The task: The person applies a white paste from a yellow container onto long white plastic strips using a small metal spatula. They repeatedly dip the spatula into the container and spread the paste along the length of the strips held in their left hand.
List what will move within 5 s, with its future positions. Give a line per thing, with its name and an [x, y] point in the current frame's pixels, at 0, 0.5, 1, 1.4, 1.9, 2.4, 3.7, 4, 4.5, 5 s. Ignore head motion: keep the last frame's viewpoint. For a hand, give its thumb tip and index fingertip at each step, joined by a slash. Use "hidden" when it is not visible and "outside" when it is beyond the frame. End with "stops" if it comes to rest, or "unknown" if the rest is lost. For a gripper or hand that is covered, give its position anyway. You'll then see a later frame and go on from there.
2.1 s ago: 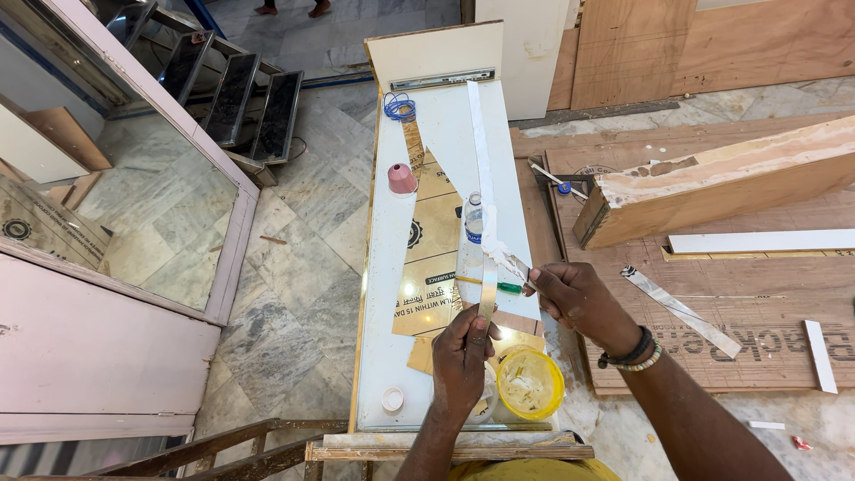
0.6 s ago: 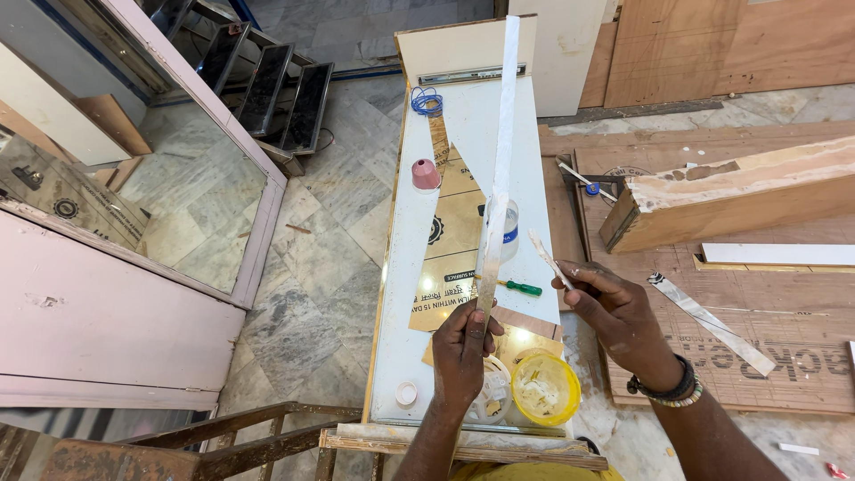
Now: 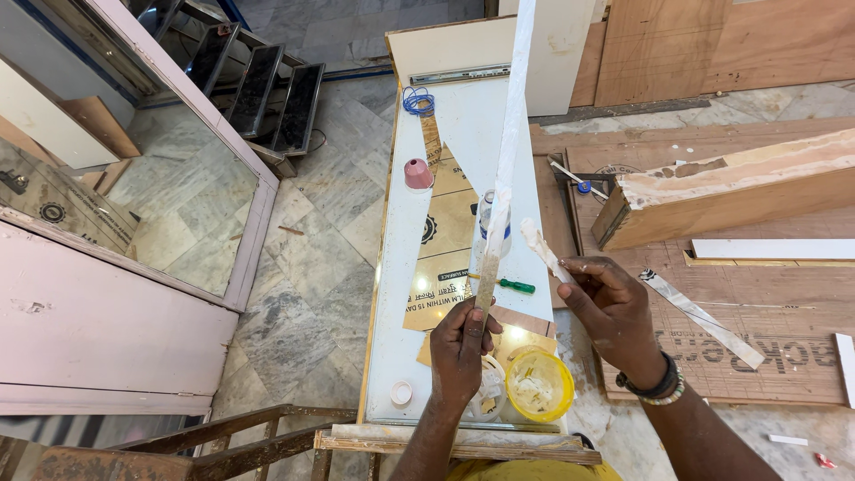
long white plastic strip: [497, 230] [499, 228] [511, 229] [501, 234] [506, 221] [534, 220] [503, 243] [522, 237] [536, 234] [521, 239]
small metal spatula: [554, 265] [539, 268] [557, 191] [515, 238] [534, 325] [585, 171] [563, 276] [564, 212] [574, 209] [528, 245]
left hand: [478, 312]/[491, 301] [480, 312]/[493, 302] [490, 315]/[503, 303] [488, 317]/[502, 305] [481, 314]/[495, 305] [505, 307]/[520, 300] [495, 306]/[507, 281] [506, 303]/[517, 290] [521, 300]/[529, 280] [509, 293]/[521, 274]
right hand: [562, 289]/[564, 267] [558, 293]/[554, 277] [580, 212]/[574, 198] [541, 250]/[530, 242] [543, 337]/[541, 322] [611, 189]/[600, 182] [576, 300]/[570, 288] [584, 233]/[575, 225] [600, 226]/[589, 221] [538, 267]/[538, 248]

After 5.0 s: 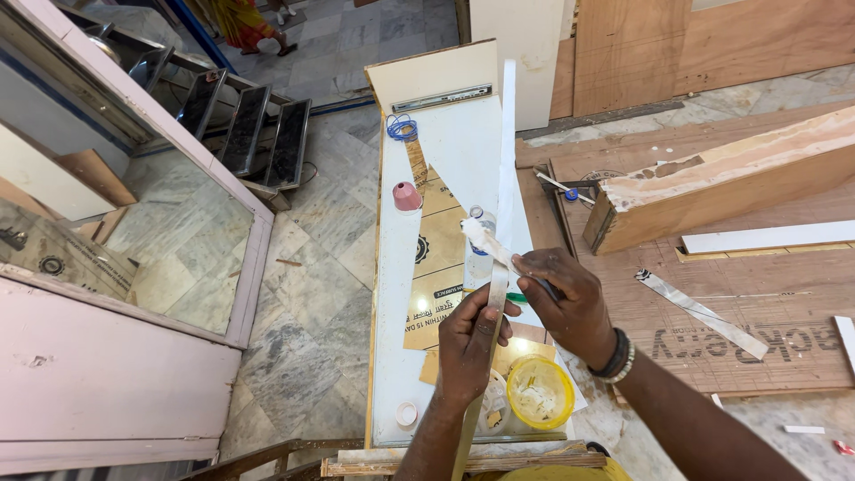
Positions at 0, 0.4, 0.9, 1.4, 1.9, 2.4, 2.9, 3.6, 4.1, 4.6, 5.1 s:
long white plastic strip: [502, 254] [494, 250] [499, 253] [492, 260] [490, 256] [470, 260] [496, 263] [493, 265] [490, 267] [474, 273] [492, 274]
small metal spatula: [508, 259] [532, 309] [537, 207] [519, 261] [515, 261] [527, 329] [520, 235] [524, 268] [513, 300] [512, 331] [521, 223]
left hand: [496, 307]/[506, 287] [490, 334]/[492, 284] [497, 316]/[496, 294] [501, 316]/[497, 290] [492, 313]/[492, 275] [486, 334]/[475, 286] [507, 339]/[499, 297] [507, 335]/[499, 295] [505, 329]/[495, 301] [482, 320]/[471, 283] [501, 340]/[491, 301]
right hand: [520, 279]/[517, 261] [541, 328]/[536, 309] [562, 224]/[554, 217] [545, 274]/[533, 265] [528, 278]/[523, 263] [547, 344]/[538, 330] [544, 243]/[536, 245] [551, 279]/[541, 283] [539, 306]/[526, 302] [525, 341]/[517, 329] [544, 233]/[536, 235]

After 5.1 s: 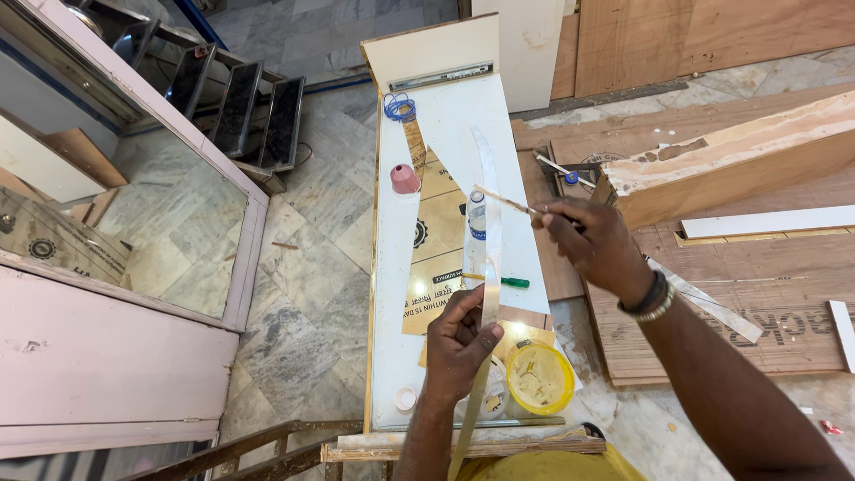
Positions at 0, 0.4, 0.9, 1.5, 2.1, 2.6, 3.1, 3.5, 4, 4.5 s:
long white plastic strip: [493, 261] [494, 261] [493, 270] [478, 266] [473, 258] [469, 262] [483, 269] [480, 268] [473, 277] [461, 276]
small metal spatula: [524, 208] [513, 241] [495, 255] [525, 275] [481, 274] [499, 301] [514, 227] [503, 249] [486, 268] [566, 300]
left hand: [502, 328]/[492, 288] [507, 326]/[495, 284] [496, 317]/[488, 276] [480, 308]/[473, 280] [475, 295]/[466, 270] [472, 311]/[442, 259] [493, 322]/[457, 260] [483, 328]/[454, 255] [448, 337]/[451, 251] [462, 311]/[439, 250]
right hand: [547, 218]/[538, 220] [541, 246]/[531, 243] [515, 273]/[517, 257] [548, 288]/[541, 282] [509, 282]/[500, 273] [514, 323]/[506, 305] [535, 240]/[530, 236] [530, 260]/[524, 256] [499, 289]/[495, 270] [582, 325]/[576, 317]

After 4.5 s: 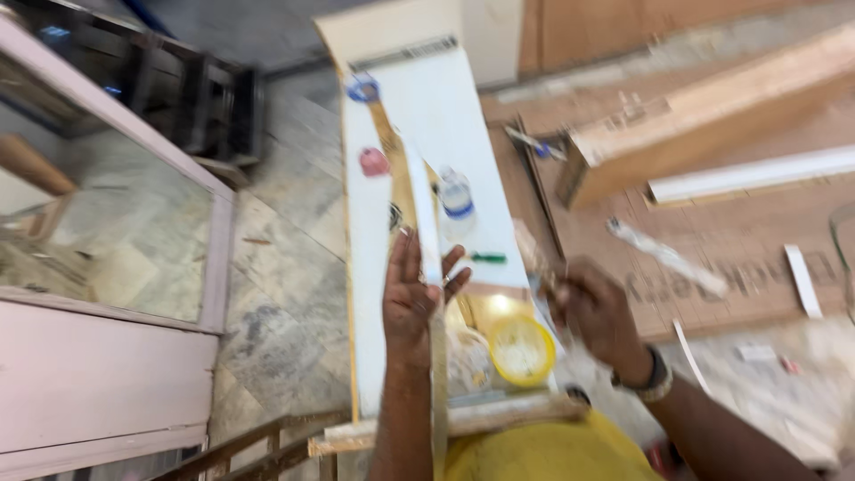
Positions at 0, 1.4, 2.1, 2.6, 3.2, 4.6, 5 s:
long white plastic strip: [430, 254] outside [242, 298] [415, 302] outside outside outside
small metal spatula: [538, 267] [444, 439] [607, 467] outside outside outside outside
left hand: [434, 289]/[406, 229] outside/[245, 407] [303, 402]/[347, 319] [374, 322]/[401, 301] outside outside outside
right hand: [556, 290]/[550, 282] [439, 443]/[444, 420] outside/[602, 469] outside outside outside outside

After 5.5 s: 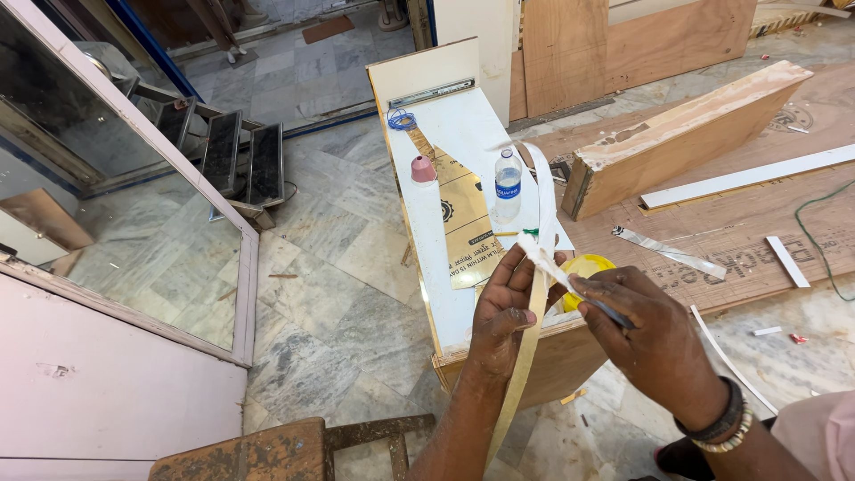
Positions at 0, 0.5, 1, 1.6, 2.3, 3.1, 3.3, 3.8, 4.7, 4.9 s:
long white plastic strip: [542, 274] [531, 250] [536, 232] [578, 176] [672, 258] [615, 330] [610, 324] [594, 303] [534, 294] [522, 294]
small metal spatula: [565, 279] [558, 299] [573, 211] [651, 225] [695, 290] [643, 286] [651, 302] [658, 365] [542, 292] [541, 272]
left hand: [541, 318]/[532, 239] [535, 288]/[515, 200] [528, 275]/[515, 193] [598, 227]/[592, 185] [658, 288]/[653, 213] [617, 365]/[618, 309] [610, 364]/[612, 311] [589, 356]/[588, 309] [544, 342]/[529, 294] [537, 336]/[513, 282]
right hand: [585, 310]/[578, 279] [557, 316]/[563, 287] [590, 240]/[589, 212] [657, 273]/[668, 244] [690, 339]/[693, 311] [651, 335]/[654, 302] [652, 337]/[662, 306] [689, 405]/[687, 375] [571, 318]/[558, 286] [564, 302]/[557, 271]

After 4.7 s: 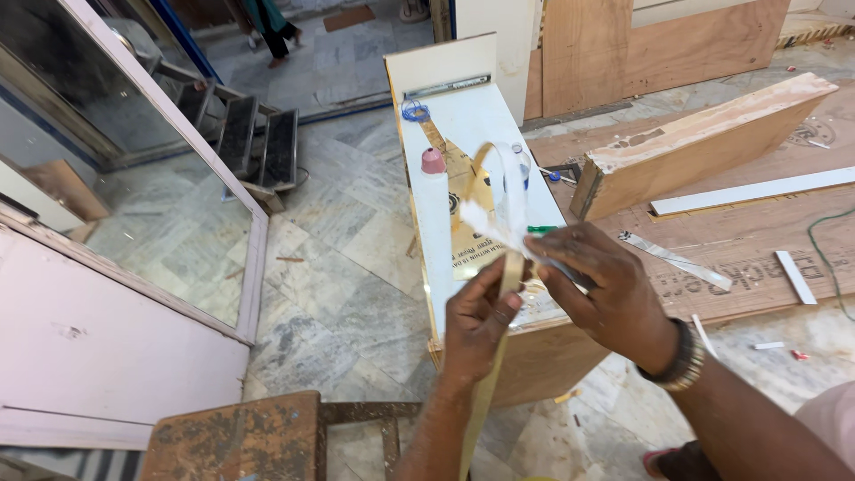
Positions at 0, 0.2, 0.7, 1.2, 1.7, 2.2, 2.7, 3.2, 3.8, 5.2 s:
long white plastic strip: [514, 254] [502, 251] [468, 196] [481, 160] [505, 137] [473, 197] [484, 217] [487, 236] [498, 255] [497, 232]
small metal spatula: [518, 246] [520, 231] [541, 214] [542, 106] [532, 50] [497, 148] [626, 211] [622, 257] [586, 289] [617, 256]
left hand: [519, 296]/[512, 255] [512, 287]/[496, 242] [472, 232]/[466, 197] [483, 185]/[477, 155] [520, 228]/[491, 206] [481, 289]/[476, 281] [494, 281]/[488, 274] [493, 282]/[471, 283] [512, 290]/[489, 287] [506, 273]/[490, 267]
right hand: [541, 270]/[532, 241] [539, 259]/[534, 230] [554, 251]/[547, 230] [534, 130]/[523, 121] [524, 75]/[518, 81] [490, 158]/[485, 161] [635, 211]/[616, 226] [637, 256]/[628, 252] [598, 293]/[597, 294] [634, 252]/[624, 255]

